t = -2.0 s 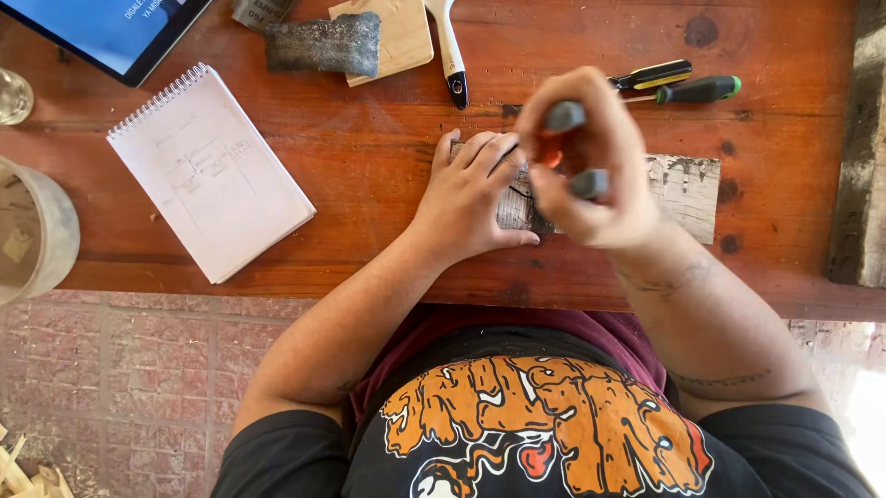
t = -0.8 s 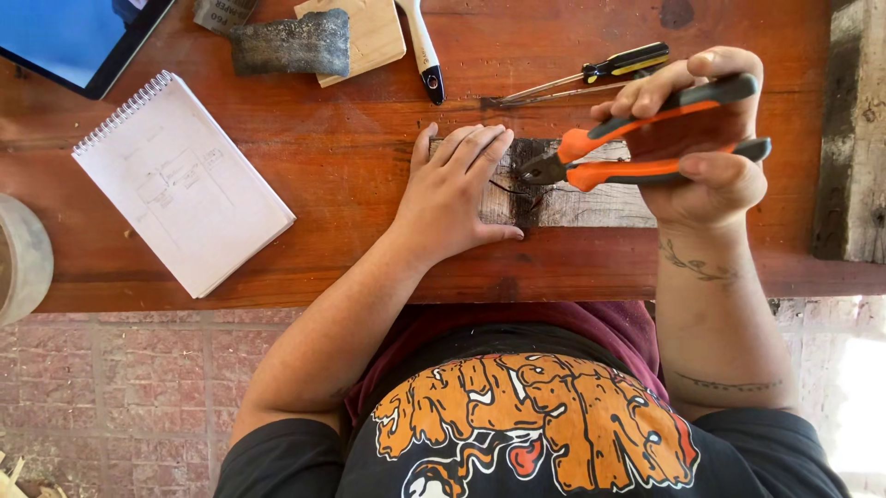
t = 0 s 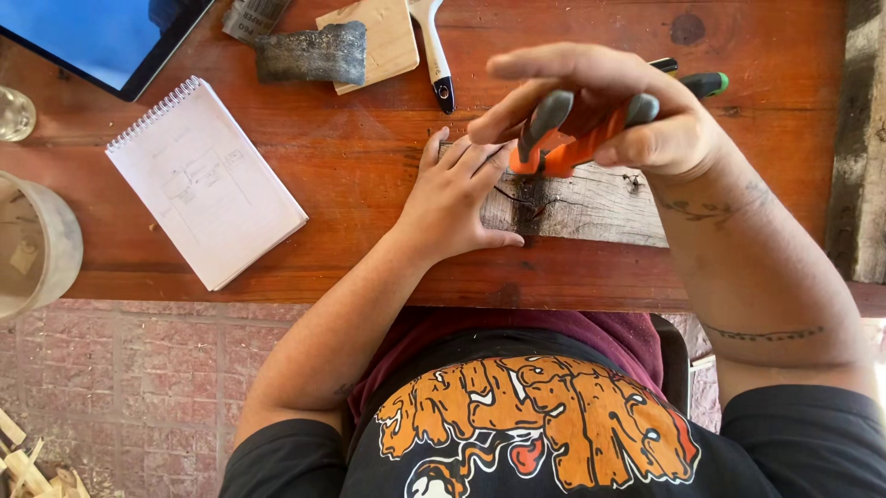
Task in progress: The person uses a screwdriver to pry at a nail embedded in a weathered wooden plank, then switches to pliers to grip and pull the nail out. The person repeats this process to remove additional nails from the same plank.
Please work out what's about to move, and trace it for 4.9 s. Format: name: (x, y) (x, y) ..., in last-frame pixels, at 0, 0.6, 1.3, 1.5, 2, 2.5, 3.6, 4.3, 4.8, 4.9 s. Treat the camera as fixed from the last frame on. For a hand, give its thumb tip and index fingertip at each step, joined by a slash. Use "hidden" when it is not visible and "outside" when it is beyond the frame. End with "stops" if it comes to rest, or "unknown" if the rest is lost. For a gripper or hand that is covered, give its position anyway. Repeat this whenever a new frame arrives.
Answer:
orange and grey pliers: (556, 149) (555, 161) (551, 157) (544, 161) (557, 170) (619, 200) (609, 245) (558, 251) (561, 226) (565, 222)
short weathered wooden plank: (570, 198) (570, 198) (570, 198) (570, 198) (570, 198) (570, 198) (576, 173) (566, 177) stops
left hand: (521, 245)/(512, 147) (520, 246)/(506, 156) (519, 248)/(514, 144) (518, 248)/(512, 149) (521, 250)/(513, 146) (522, 248)/(514, 146) (514, 204)/(489, 146) (556, 307)/(551, 251) (560, 283)/(563, 268) (563, 282)/(568, 262)
right hand: (602, 162)/(493, 67) (552, 184)/(513, 172) (553, 173)/(526, 153) (548, 168)/(537, 166) (544, 168)/(594, 157) (671, 212)/(683, 210) (649, 264)/(622, 268) (604, 269)/(578, 267) (608, 225)/(604, 207) (607, 215)/(603, 198)

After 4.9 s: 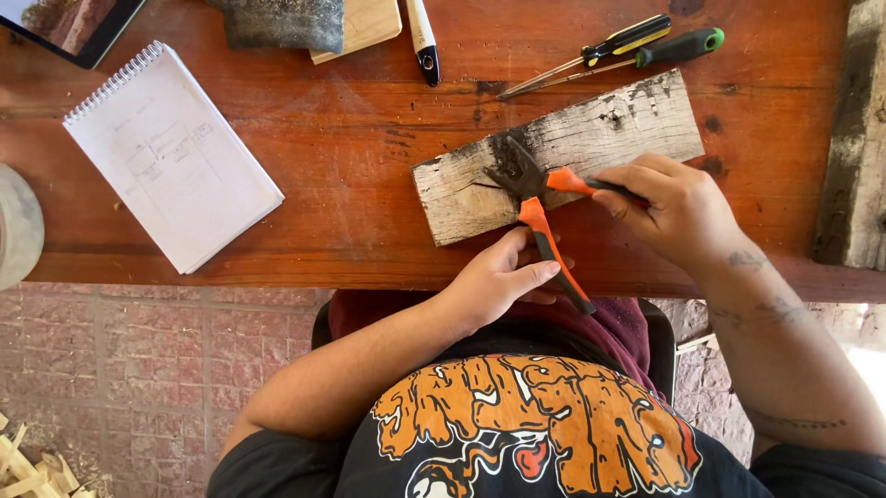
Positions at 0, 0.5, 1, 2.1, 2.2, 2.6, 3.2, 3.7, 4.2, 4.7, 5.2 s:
orange and grey pliers: (556, 202) (550, 195) (551, 205) (570, 240) (589, 253) (630, 280) (627, 239) (623, 239) (624, 246) (621, 253) (624, 255)
short weathered wooden plank: (559, 156) (559, 156) (559, 156) (563, 146) (572, 159) (586, 145) (576, 145) stops
black and yellow screwdriver: (588, 55) (588, 55) (588, 55) (565, 25) (562, 27) (538, 29) (546, 14) stops
black and green screwdriver: (630, 62) (630, 62) (630, 62) (598, 27) (588, 25) (543, 33) (551, 19) stops
left hand: (553, 265)/(559, 245) (549, 264)/(566, 250) (555, 232)/(568, 243) (507, 277)/(454, 175) (517, 315)/(477, 188) (555, 311)/(562, 265) (606, 307)/(631, 271) (620, 298)/(626, 258) (618, 285)/(628, 221) (592, 210)/(603, 173) (592, 208)/(595, 179)
right hand: (600, 195)/(597, 177) (590, 178)/(587, 160) (563, 295)/(556, 179) (597, 256)/(600, 227) (612, 277)/(620, 258) (618, 326)/(692, 313) (622, 307)/(674, 265) (608, 344)/(633, 221) (634, 340)/(646, 206) (637, 339)/(642, 218) (643, 336)/(646, 217)

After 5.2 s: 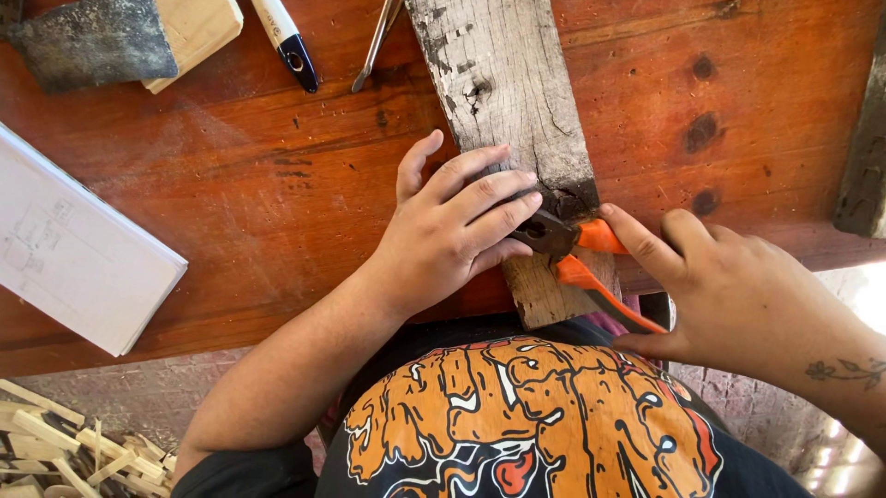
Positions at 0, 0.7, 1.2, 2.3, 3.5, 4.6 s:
orange and grey pliers: (592, 259) (602, 251) (606, 238) (661, 261) (630, 238) (635, 236)
left hand: (536, 240)/(536, 202) (538, 243)/(531, 213) (539, 243)/(530, 217) (638, 259)/(663, 221) (649, 307)/(691, 234) (639, 290)/(690, 233)
right hand: (619, 351)/(616, 210) (618, 304)/(626, 207) (619, 279)/(673, 238) (681, 314)/(733, 283) (664, 306)/(726, 245) (664, 316)/(723, 268)

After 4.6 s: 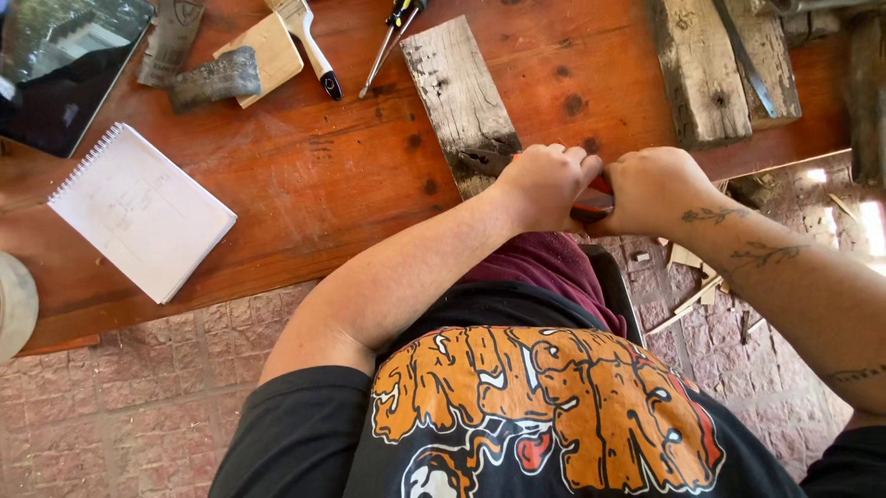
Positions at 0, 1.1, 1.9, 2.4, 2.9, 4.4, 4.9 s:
orange and grey pliers: (554, 181) (534, 184) (551, 197) (547, 203) (550, 190) (569, 180) (438, 245)
left hand: (575, 233)/(587, 169) (482, 160)/(478, 160) (466, 162)/(465, 144) (488, 218)/(470, 152) (487, 215)/(467, 155) (488, 214)/(468, 152) (332, 206)/(374, 209)
right hand: (588, 229)/(620, 194) (575, 204)/(584, 180) (591, 186)/(582, 164) (568, 264)/(587, 177) (562, 228)/(595, 176) (579, 234)/(594, 195) (472, 284)/(455, 279)

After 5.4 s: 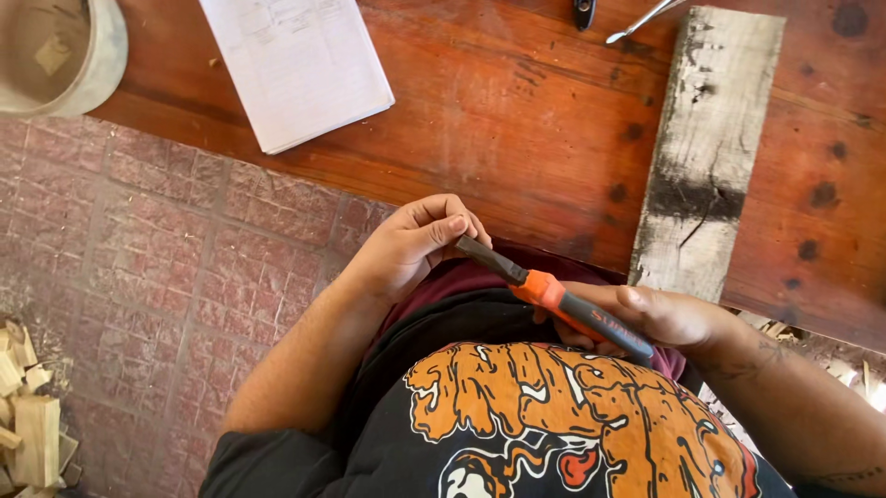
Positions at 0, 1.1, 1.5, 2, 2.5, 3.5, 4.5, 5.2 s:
orange and grey pliers: (547, 293) (533, 305) (619, 309) (748, 285) (662, 288) (781, 147) (724, 161) (716, 170)
short weathered wooden plank: (706, 159) (706, 159) (706, 159) (706, 159) (704, 155) (701, 135) stops
left hand: (467, 219)/(469, 235) (342, 223)/(359, 215) (554, 210)/(568, 208) (662, 196)/(680, 175) (660, 178)/(666, 169) (593, 214)/(611, 122) stops
right hand: (628, 291)/(530, 307) (549, 330)/(544, 305) (607, 331)/(622, 306) (751, 303)/(754, 299) (683, 310)/(687, 291) (807, 177)/(842, 171) (735, 194)/(777, 195) (725, 224)/(756, 221)

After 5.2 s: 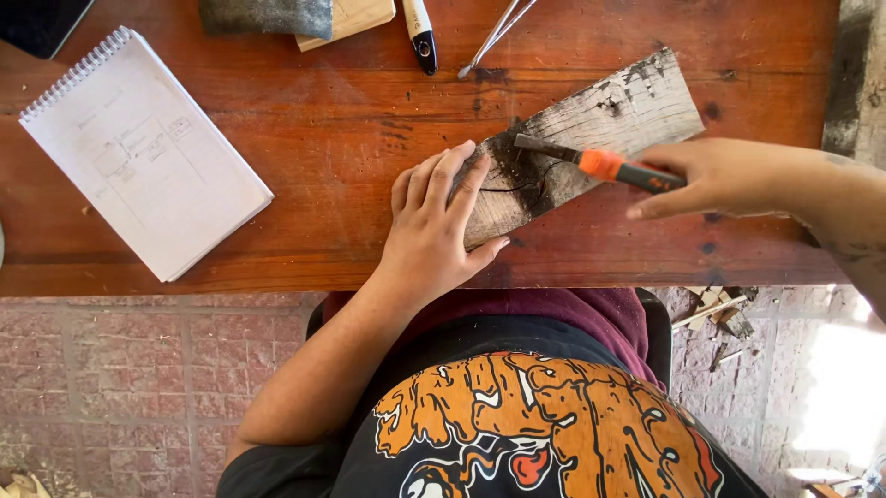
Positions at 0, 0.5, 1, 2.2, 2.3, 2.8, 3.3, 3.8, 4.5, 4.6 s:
orange and grey pliers: (605, 166) (599, 176) (591, 192) (618, 195) (628, 194) (615, 195) (592, 177) (627, 162) (596, 168) (597, 167)
short weathered wooden plank: (568, 152) (568, 152) (568, 152) (560, 173) (556, 186) (543, 194) stops
left hand: (506, 238)/(486, 159) (505, 239)/(486, 161) (506, 237)/(485, 159) (477, 254)/(487, 160) (458, 257)/(488, 173) (454, 191)/(500, 89) (520, 191)/(531, 130) (528, 165)/(525, 93) (536, 181)/(537, 124) (541, 195)/(539, 145)
right hand: (627, 218)/(658, 203) (631, 231)/(653, 177) (621, 252)/(630, 211) (626, 248)/(664, 185) (656, 227)/(684, 188) (645, 226)/(659, 182) (621, 186)/(634, 147) (667, 143)/(671, 146) (640, 200)/(642, 199) (641, 205)/(639, 193)

